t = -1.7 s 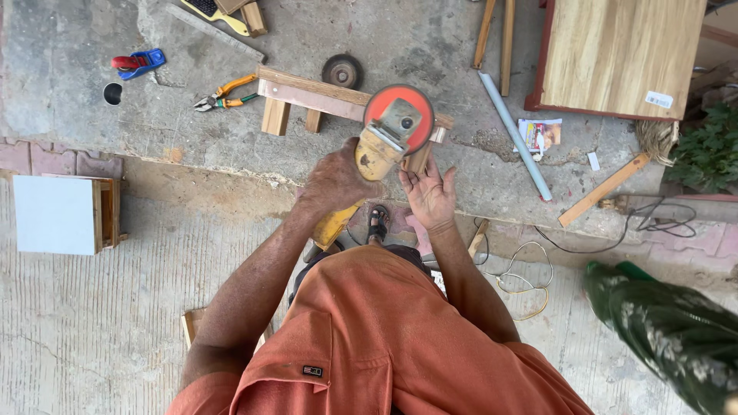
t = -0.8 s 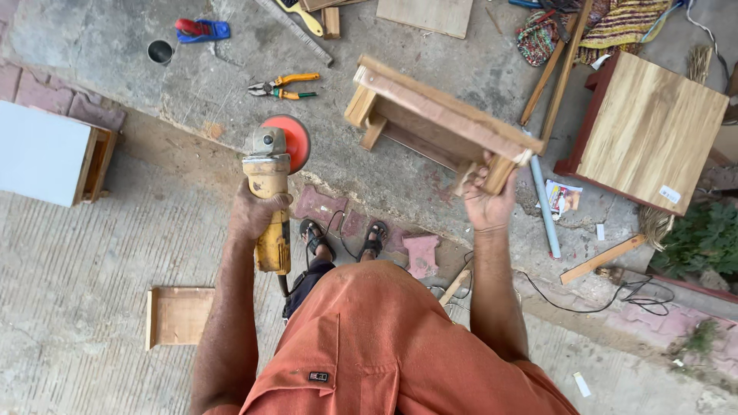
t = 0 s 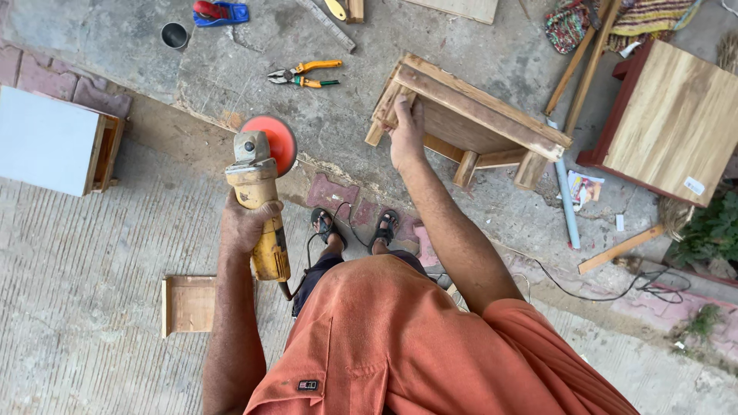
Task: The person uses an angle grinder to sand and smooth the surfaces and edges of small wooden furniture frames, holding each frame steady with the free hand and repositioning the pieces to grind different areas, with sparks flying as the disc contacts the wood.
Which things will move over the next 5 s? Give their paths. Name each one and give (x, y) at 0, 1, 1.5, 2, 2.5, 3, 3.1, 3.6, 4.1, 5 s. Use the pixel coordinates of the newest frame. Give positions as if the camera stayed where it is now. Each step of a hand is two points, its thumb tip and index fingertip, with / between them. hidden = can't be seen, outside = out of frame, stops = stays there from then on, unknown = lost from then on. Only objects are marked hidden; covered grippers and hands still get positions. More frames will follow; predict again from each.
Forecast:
yellow angle grinder with red disc: (257, 194) (347, 179) (384, 171) (408, 165) (451, 178) (483, 193) (461, 184) (435, 173) (539, 207) (370, 197)
wooden stool with dark brown top: (470, 121) (489, 154) (482, 150) (492, 150) (489, 147) (486, 144) (491, 143) (492, 148) (488, 144) (502, 143)
left hand: (273, 207)/(255, 188) (369, 197)/(346, 173) (407, 191)/(380, 165) (429, 187)/(401, 161) (468, 205)/(442, 171) (491, 222)/(468, 179) (475, 211)/(448, 174) (451, 197)/(426, 166) (542, 240)/(529, 191) (393, 215)/(360, 195)
right hand: (393, 86)/(392, 78) (524, 200)/(510, 178) (549, 208)/(530, 196) (548, 200)/(534, 188) (550, 197)/(536, 186) (550, 198)/(534, 186) (550, 198)/(535, 186) (553, 198)/(535, 186) (552, 201)/(539, 193) (563, 192)/(546, 183)

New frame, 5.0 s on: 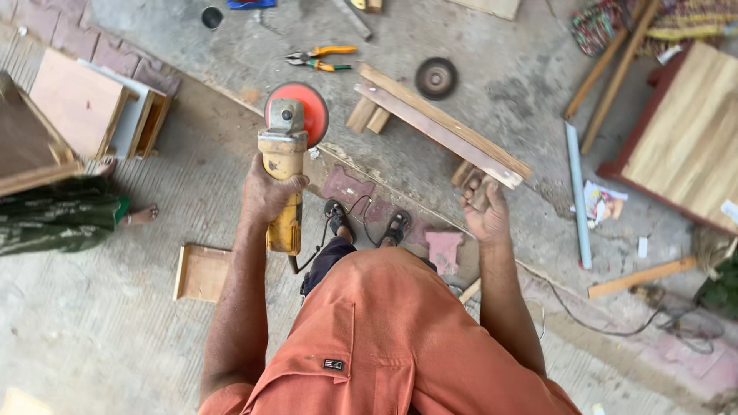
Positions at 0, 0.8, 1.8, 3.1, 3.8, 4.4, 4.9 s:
yellow angle grinder with red disc: (284, 161) (143, 215) (208, 148) (285, 77) (290, 98) (290, 122) (291, 140)
wooden stool with dark brown top: (438, 129) (328, 52) outside hidden hidden hidden hidden
left hand: (302, 181)/(278, 159) (156, 224)/(153, 206) (222, 159)/(210, 131) (300, 85)/(279, 83) (303, 109)/(289, 106) (303, 131)/(289, 127) (306, 152)/(288, 132)
right hand: (493, 185)/(482, 176) (358, 112)/(370, 103) (686, 96)/(708, 103) (470, 48)/(475, 40) outside outside unknown

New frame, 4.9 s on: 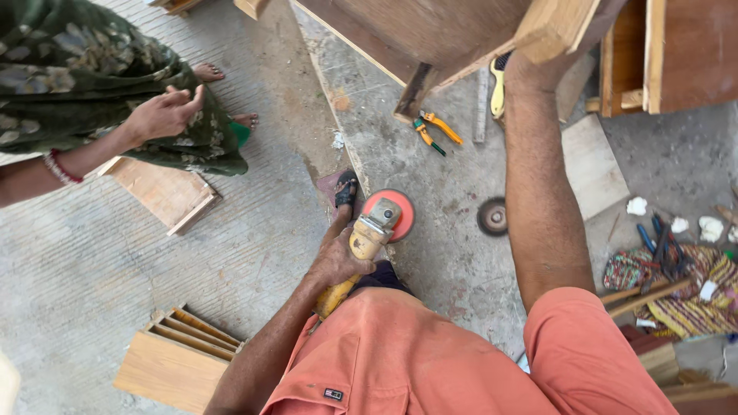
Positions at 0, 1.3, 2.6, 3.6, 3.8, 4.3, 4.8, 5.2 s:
yellow angle grinder with red disc: (366, 242) (382, 250) (390, 236) (392, 234) (395, 235) (395, 249) (397, 257) (398, 259)
wooden stool with white top and plywood underside: hidden (479, 289) (472, 270) (480, 272) (478, 269) stops
left hand: (373, 269)/(367, 227) (388, 271)/(379, 235) (395, 261)/(389, 219) (397, 260)/(392, 220) (399, 262)/(392, 222) (397, 276)/(393, 237) (396, 283)/(394, 242) (395, 284)/(395, 244)

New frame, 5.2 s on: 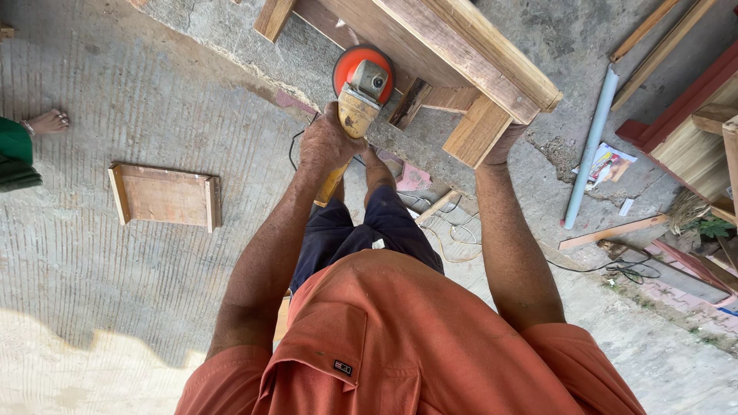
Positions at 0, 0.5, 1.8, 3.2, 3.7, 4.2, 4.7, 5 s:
yellow angle grinder with red disc: (355, 115) (355, 117) (349, 115) (297, 173) (301, 185) (286, 199) (264, 230) (241, 228)
wooden stool with white top and plywood underside: (427, 55) (425, 51) (422, 44) (414, 34) (375, 6) outside outside outside
left hand: (369, 145)/(341, 100) (368, 145)/(340, 102) (367, 141)/(336, 102) (321, 193)/(288, 167) (321, 213)/(290, 186) (310, 228)/(277, 197) (292, 245)/(261, 226) (268, 241)/(241, 224)
right hand: (533, 88)/(517, 64) (529, 85)/(514, 64) (498, 81)/(511, 64) (473, 48)/(560, 3) (479, 24)/outside outside outside outside

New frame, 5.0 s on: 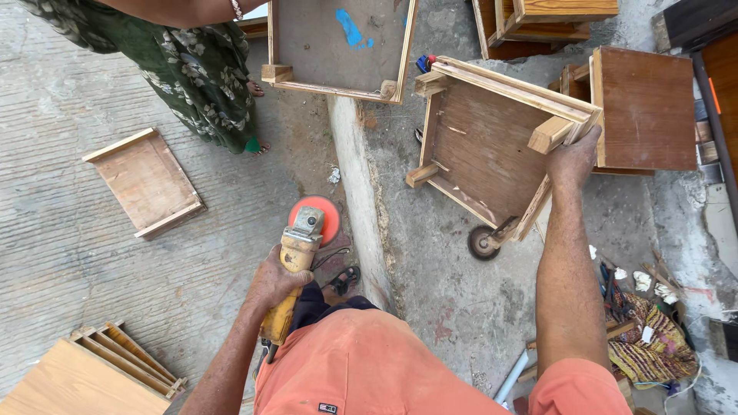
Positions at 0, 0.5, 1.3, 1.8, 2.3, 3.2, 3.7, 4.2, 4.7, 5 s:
yellow angle grinder with red disc: (296, 254) (289, 238) (287, 245) (287, 245) (289, 235) (334, 234) (360, 226) (370, 228) (376, 232) (376, 230)
wooden stool with white top and plywood underside: (498, 144) (479, 119) (425, 108) (412, 113) outside stops
wooden stool with glossy orange-brown top: (643, 110) (643, 110) (643, 110) (643, 110) (643, 110) (680, 139) (677, 145) (567, 207) (541, 227) (535, 227)
left hand: (310, 277)/(291, 252) (302, 260)/(284, 238) (299, 269)/(281, 244) (301, 267)/(282, 243) (300, 258)/(286, 237) (346, 258)/(330, 239) (371, 250)/(357, 230) (381, 249)/(366, 230) (389, 251)/(374, 232) (388, 251)/(372, 231)
right hand: (558, 130)/(588, 118) (525, 60)/(555, 36) (424, 38)/(448, 3) (398, 45)/(429, 11) (507, 113)/(520, 105) (620, 157)/(617, 159) (595, 172)/(599, 178) (492, 266)/(499, 267) (576, 272)/(594, 283) (564, 241)/(557, 248)

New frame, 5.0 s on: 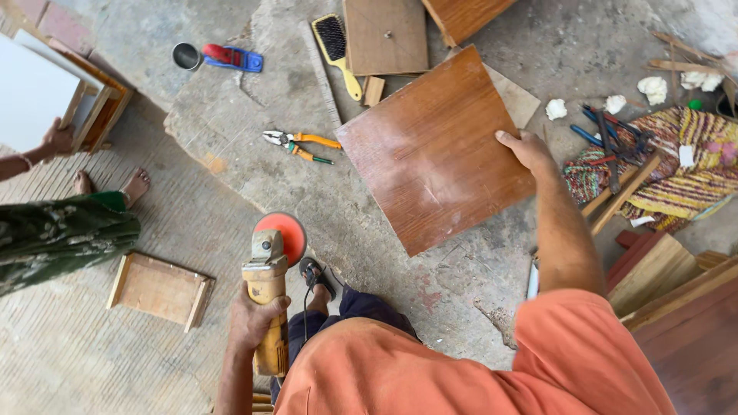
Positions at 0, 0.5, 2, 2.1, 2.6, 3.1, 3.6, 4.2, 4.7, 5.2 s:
yellow angle grinder with red disc: (266, 284) (242, 288) (205, 315) (207, 317) (274, 302) (283, 302) (314, 325) (293, 325) (370, 385) (400, 409)
wooden stool with glossy orange-brown top: (438, 150) (391, 195) (415, 306) (415, 306) (410, 282) (407, 281) (406, 275) (395, 282) (386, 273) (388, 273)
left hand: (286, 300)/(268, 282) (261, 304)/(246, 282) (220, 340)/(212, 305) (221, 345)/(214, 307) (284, 334)/(275, 292) (293, 337)/(280, 291) (319, 362)/(309, 306) (303, 357)/(294, 314) outside/(369, 358) outside/(394, 381)
right hand: (496, 129)/(500, 133) (434, 214)/(422, 208) (395, 345)/(400, 333) (420, 383)/(426, 375) (457, 358)/(444, 342) (452, 355)/(440, 338) (452, 354)/(439, 336) (446, 363)/(432, 337) (443, 358)/(433, 340) (436, 359)/(429, 342)

